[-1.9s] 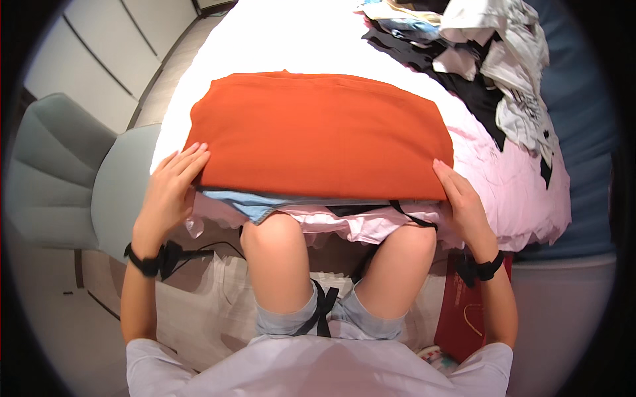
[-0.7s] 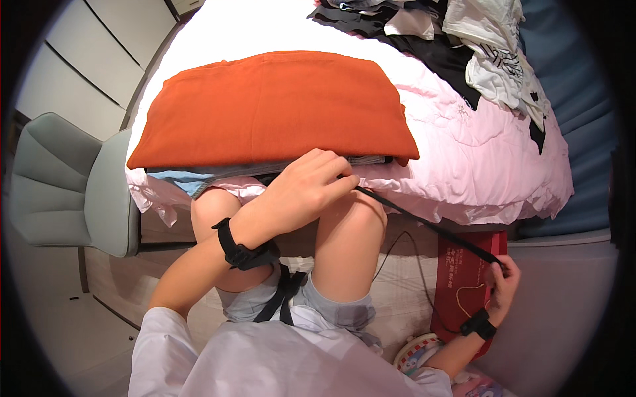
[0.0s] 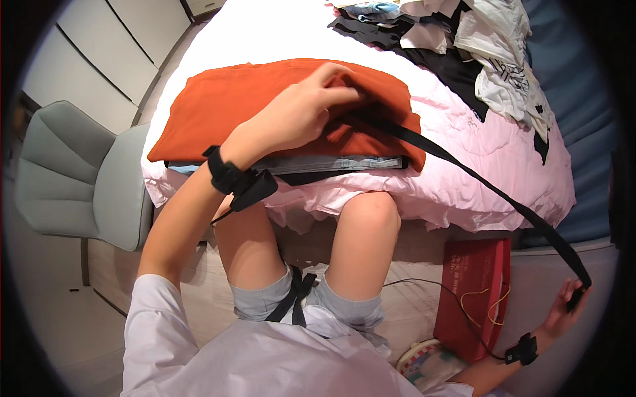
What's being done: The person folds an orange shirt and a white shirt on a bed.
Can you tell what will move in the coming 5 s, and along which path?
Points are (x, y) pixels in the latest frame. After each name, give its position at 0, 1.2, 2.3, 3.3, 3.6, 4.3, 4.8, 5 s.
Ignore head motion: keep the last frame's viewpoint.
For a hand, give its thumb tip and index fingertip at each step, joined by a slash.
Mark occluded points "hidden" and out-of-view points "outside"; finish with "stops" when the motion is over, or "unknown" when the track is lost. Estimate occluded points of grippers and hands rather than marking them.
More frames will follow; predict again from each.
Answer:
orange shirt: (273, 94) (323, 111) (270, 117) (266, 124) (266, 117) (275, 112) (260, 115) (261, 117)
black strap: (482, 181) (373, 112) hidden hidden hidden hidden hidden hidden
left hand: (326, 110)/(354, 95) (355, 25)/(403, 22) (178, 170)/(183, 136) (204, 99)/(203, 83) (203, 91)/(192, 90) (190, 76)/(189, 79) (216, 123)/(223, 92) (219, 126)/(223, 97)
right hand: (585, 290)/(582, 278) (234, 110)/(242, 107) (206, 127)/(186, 130) (373, 119)/(386, 100) (406, 102)/(403, 94) (417, 83)/(424, 75) (352, 133)/(343, 91) (356, 133)/(347, 100)

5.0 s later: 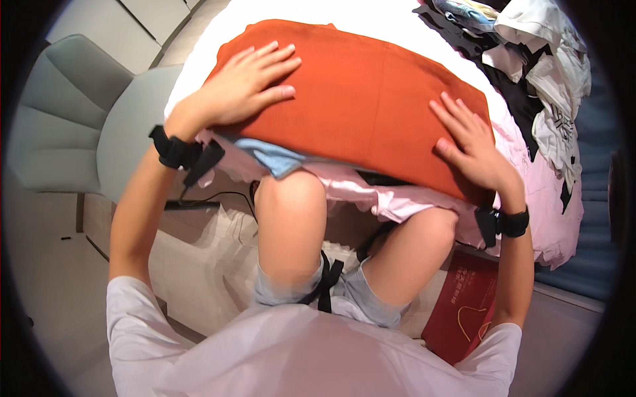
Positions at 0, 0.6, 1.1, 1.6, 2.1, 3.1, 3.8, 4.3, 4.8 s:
orange shirt: (353, 99) (354, 106) (360, 88) stops
white zip-collar shirt with striped sleeves: (527, 22) (527, 22) (527, 22) (527, 22) (527, 22) (523, 131) (452, 141) (452, 141) (446, 134)
left hand: (284, 91)/(295, 57) (253, 97)/(253, 68) (242, 102)/(249, 73) (205, 96)/(220, 89) (205, 110)/(218, 106) (208, 88)/(223, 84) (204, 85)/(214, 85) (418, 57)/(406, 34) (428, 18)/(405, 18)
right hand: (439, 146)/(436, 106) (469, 154)/(472, 122) (476, 164)/(476, 134) (485, 149)/(479, 145) (530, 21)/(537, 22) (519, 233)/(527, 237) (441, 257)/(447, 235) (497, 120)/(507, 113) (506, 131)/(510, 134)

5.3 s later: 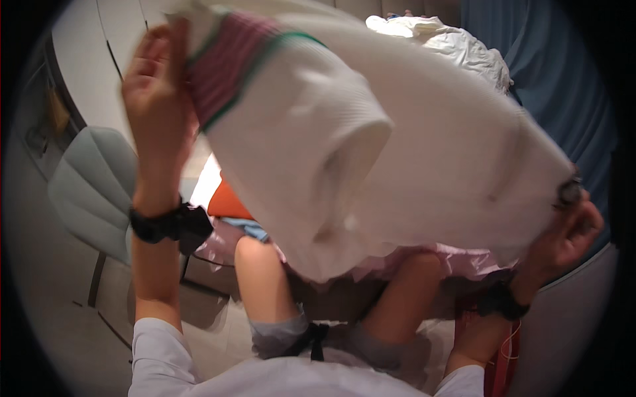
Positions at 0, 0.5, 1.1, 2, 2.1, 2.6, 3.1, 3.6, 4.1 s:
white zip-collar shirt with striped sleeves: (388, 149) (154, 288) (310, 246) (305, 245) (304, 245) (226, 319) (307, 337) (306, 329) (305, 320)
left hand: (174, 33)/(195, 30) (76, 125)/(106, 109) (223, 192)/(233, 187) (276, 189)/(262, 186) (272, 188)/(260, 185) (132, 252)/(126, 245) (250, 285)/(247, 277) (281, 279)/(276, 267) (253, 270)/(247, 263)

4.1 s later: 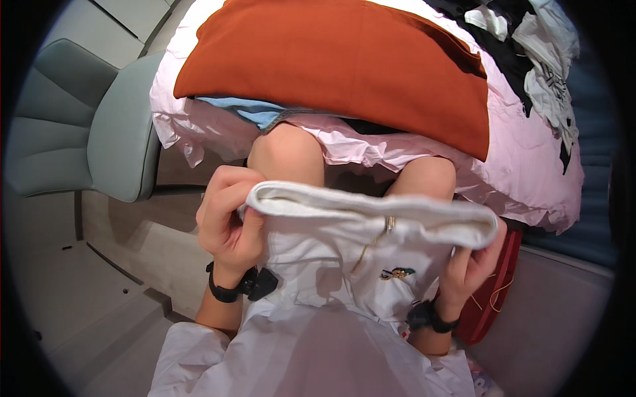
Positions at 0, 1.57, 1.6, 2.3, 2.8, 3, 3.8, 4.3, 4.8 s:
white zip-collar shirt with striped sleeves: (343, 268) (353, 153) (352, 153) (350, 145) (352, 143) (352, 144) (352, 160) (350, 171) (350, 195)
left hand: (266, 194)/(256, 183) (283, 43)/(260, 42) (274, 50)/(252, 47) (193, 94)/(182, 86) (175, 98)/(172, 97) (175, 101)/(166, 96) (245, 242)/(246, 239) (240, 242)/(242, 239) (198, 260)/(212, 264)
right hand: (467, 242)/(476, 225) (440, 71)/(449, 86) (445, 76)/(454, 90) (500, 128)/(502, 130) (509, 160)/(507, 160) (513, 153)/(515, 152) (442, 271)/(438, 272) (440, 267)/(429, 259) (462, 290)/(457, 283)

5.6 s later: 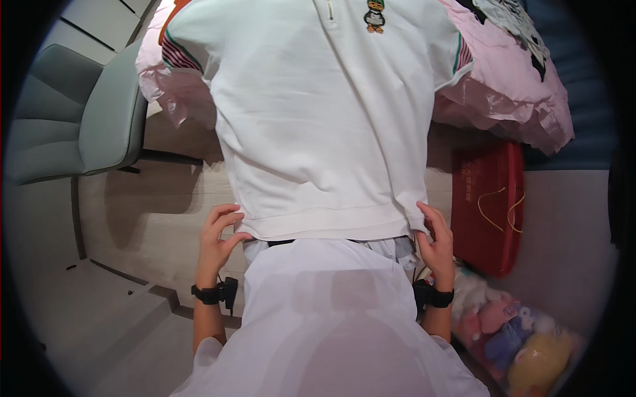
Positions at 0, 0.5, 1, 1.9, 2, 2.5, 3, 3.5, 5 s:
white zip-collar shirt with striped sleeves: (320, 104) (318, 106) (325, 101) (321, 95) (319, 96) (320, 100) (325, 105) (327, 89) (318, 80)
left hand: (247, 234)/(241, 215) (242, 231)/(242, 218) (249, 221)/(245, 211) (216, 231)/(207, 208) (207, 237)/(191, 217) (206, 218)/(205, 199) outside outside (168, 50)/(165, 45)
right hand: (420, 233)/(421, 203) (436, 224)/(440, 196) (427, 206)/(433, 200) (443, 223)/(456, 221) (454, 229)/(469, 228) (426, 234)/(433, 196) outside outside (457, 46)/(450, 44)

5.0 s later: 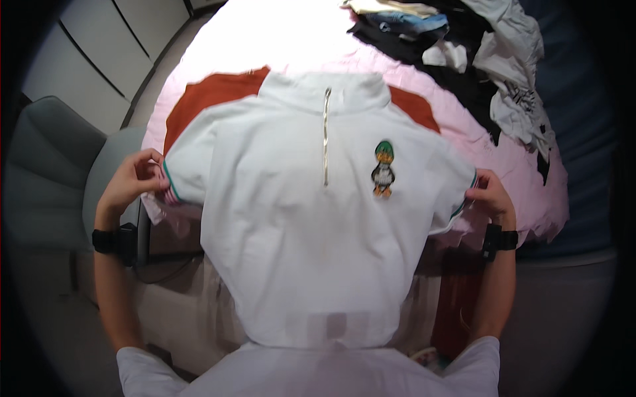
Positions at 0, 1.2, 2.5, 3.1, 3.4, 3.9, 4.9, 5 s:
white zip-collar shirt with striped sleeves: (320, 213) (323, 211) (315, 201) (314, 202) (306, 208) (309, 215) (309, 203) (296, 218)
left hand: (169, 184)/(165, 175) (125, 169)/(128, 164) (413, 221)/(418, 146) (405, 142)/(431, 138) (393, 172)/(412, 155) (361, 271)/(368, 258) (209, 191)/(198, 181) (177, 184)/(170, 173)
right hand: (465, 192)/(458, 184) (503, 172)/(499, 165) (476, 199)/(476, 176) (440, 151)/(433, 120) (416, 134)/(421, 131) (421, 134)/(427, 129) (312, 169)/(298, 115) (272, 198)/(259, 127)

